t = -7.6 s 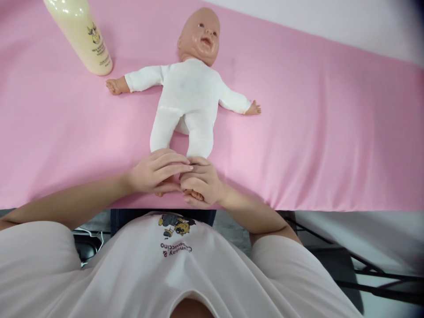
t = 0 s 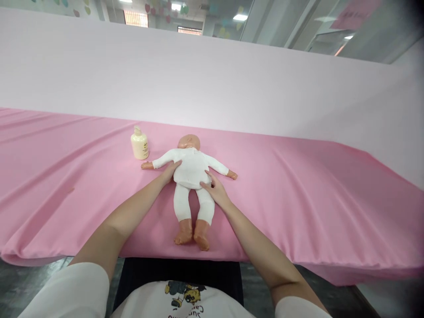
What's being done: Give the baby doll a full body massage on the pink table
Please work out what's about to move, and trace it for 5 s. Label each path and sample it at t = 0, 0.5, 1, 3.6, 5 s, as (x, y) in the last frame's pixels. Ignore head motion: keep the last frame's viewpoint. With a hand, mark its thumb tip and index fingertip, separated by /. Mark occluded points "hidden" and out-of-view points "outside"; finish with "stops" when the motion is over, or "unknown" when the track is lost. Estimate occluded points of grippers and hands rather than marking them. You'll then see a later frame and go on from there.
right hand: (201, 181)/(204, 170) (193, 172)/(191, 164) (125, 118)/(132, 100) (198, 147)/(204, 135) (191, 164)/(193, 150)

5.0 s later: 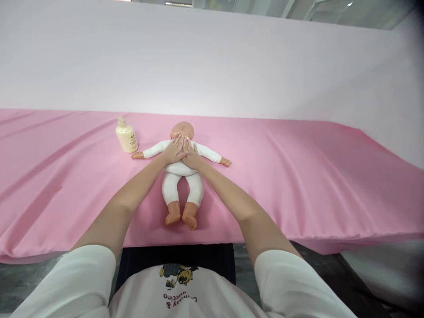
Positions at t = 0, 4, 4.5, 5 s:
left hand: (188, 151)/(185, 138) (186, 155)/(182, 155) unknown
right hand: (181, 154)/(182, 139) (189, 156)/(186, 156) (190, 160)/(185, 161) (188, 154)/(186, 156)

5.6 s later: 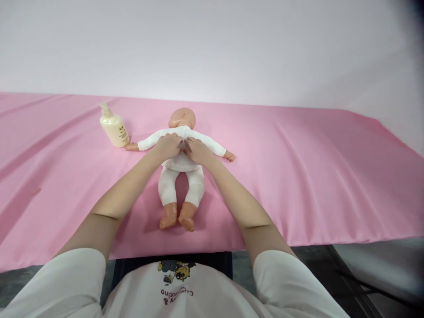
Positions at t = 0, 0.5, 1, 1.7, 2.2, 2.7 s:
right hand: (186, 148)/(184, 145) (187, 156)/(182, 156) (189, 149)/(184, 150) (189, 147)/(186, 144) unknown

